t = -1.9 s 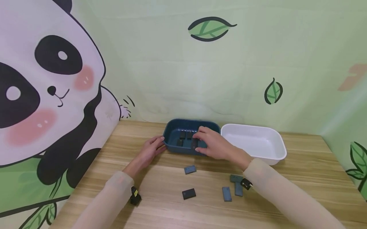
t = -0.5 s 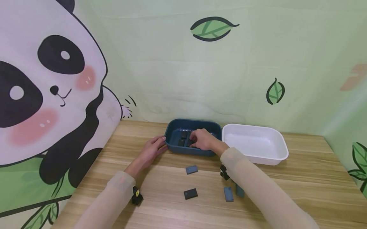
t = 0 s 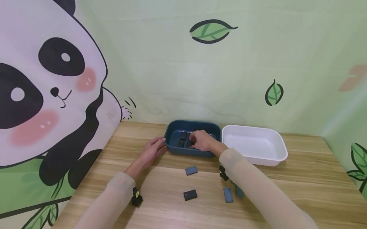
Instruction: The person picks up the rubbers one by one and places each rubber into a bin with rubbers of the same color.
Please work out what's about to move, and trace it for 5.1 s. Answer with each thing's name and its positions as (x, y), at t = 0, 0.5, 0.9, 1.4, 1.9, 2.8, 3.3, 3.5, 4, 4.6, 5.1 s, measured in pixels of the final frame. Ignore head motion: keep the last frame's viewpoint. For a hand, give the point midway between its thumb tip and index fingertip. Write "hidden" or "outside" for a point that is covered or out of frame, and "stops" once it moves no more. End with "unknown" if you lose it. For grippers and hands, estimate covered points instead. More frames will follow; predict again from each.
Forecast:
black rubber: (192, 141) (192, 141) (192, 141) (196, 139) (199, 138) stops
black rubber: (190, 195) (190, 195) (190, 195) (190, 195) (190, 195) (187, 196) (181, 202) (182, 202) (184, 181) (197, 145) (200, 142)
right hand: (187, 141) (187, 142) (187, 141) (184, 146) (191, 181) (190, 191) (181, 196) (182, 196) (184, 176) (196, 144) (197, 140)

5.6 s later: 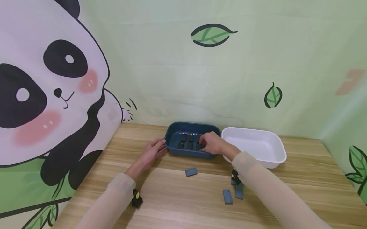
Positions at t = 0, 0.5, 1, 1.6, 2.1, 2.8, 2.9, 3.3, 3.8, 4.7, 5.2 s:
left hand: (165, 138) (165, 138) (165, 138) (165, 138) (165, 137) (165, 137) (165, 137) (160, 131) (179, 141) (192, 168) (193, 168)
right hand: (197, 145) (197, 145) (197, 144) (196, 143) (199, 138) (228, 136) (232, 135) (253, 132) (272, 134) (271, 142) (270, 141)

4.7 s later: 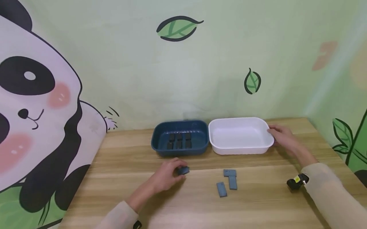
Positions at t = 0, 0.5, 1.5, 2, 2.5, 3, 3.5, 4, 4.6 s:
blue rubber: (183, 170) (184, 171) (187, 175) (196, 168) (216, 144) (224, 131) (227, 127) (228, 132) (228, 131)
left hand: (184, 167) (185, 167) (186, 171) (193, 165) (211, 143) (219, 130) (222, 127) stops

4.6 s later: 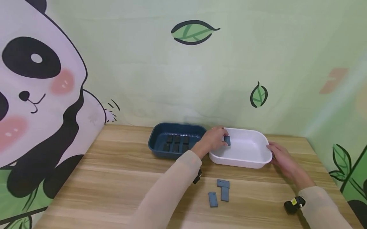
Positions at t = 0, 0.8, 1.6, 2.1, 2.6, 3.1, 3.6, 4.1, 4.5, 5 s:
left hand: (222, 138) (221, 142) (223, 137) (223, 146) (217, 173) (217, 173) (222, 177) stops

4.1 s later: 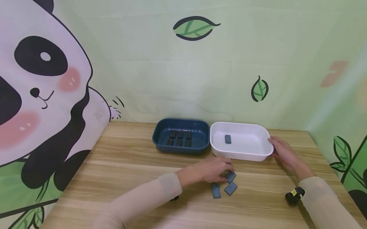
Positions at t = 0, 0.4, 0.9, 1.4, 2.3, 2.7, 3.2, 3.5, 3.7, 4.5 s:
blue rubber: (231, 177) (231, 177) (232, 174) (242, 149) (239, 137) stops
left hand: (225, 172) (224, 171) (225, 170) (234, 146) (232, 135) (233, 136) (232, 137) (232, 138) (232, 137) (223, 145)

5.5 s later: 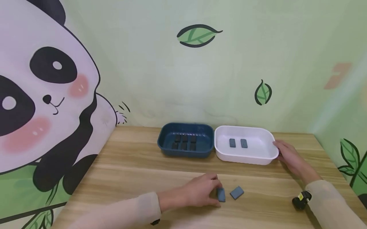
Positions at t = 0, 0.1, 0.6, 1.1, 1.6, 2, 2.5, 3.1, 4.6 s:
blue rubber: (221, 195) (221, 195) (221, 195) (221, 195) (221, 194) (225, 188) (235, 161) (237, 145) (234, 150)
left hand: (215, 190) (216, 190) (215, 189) (216, 189) (216, 189) (219, 182) (228, 158) (231, 143) (227, 148)

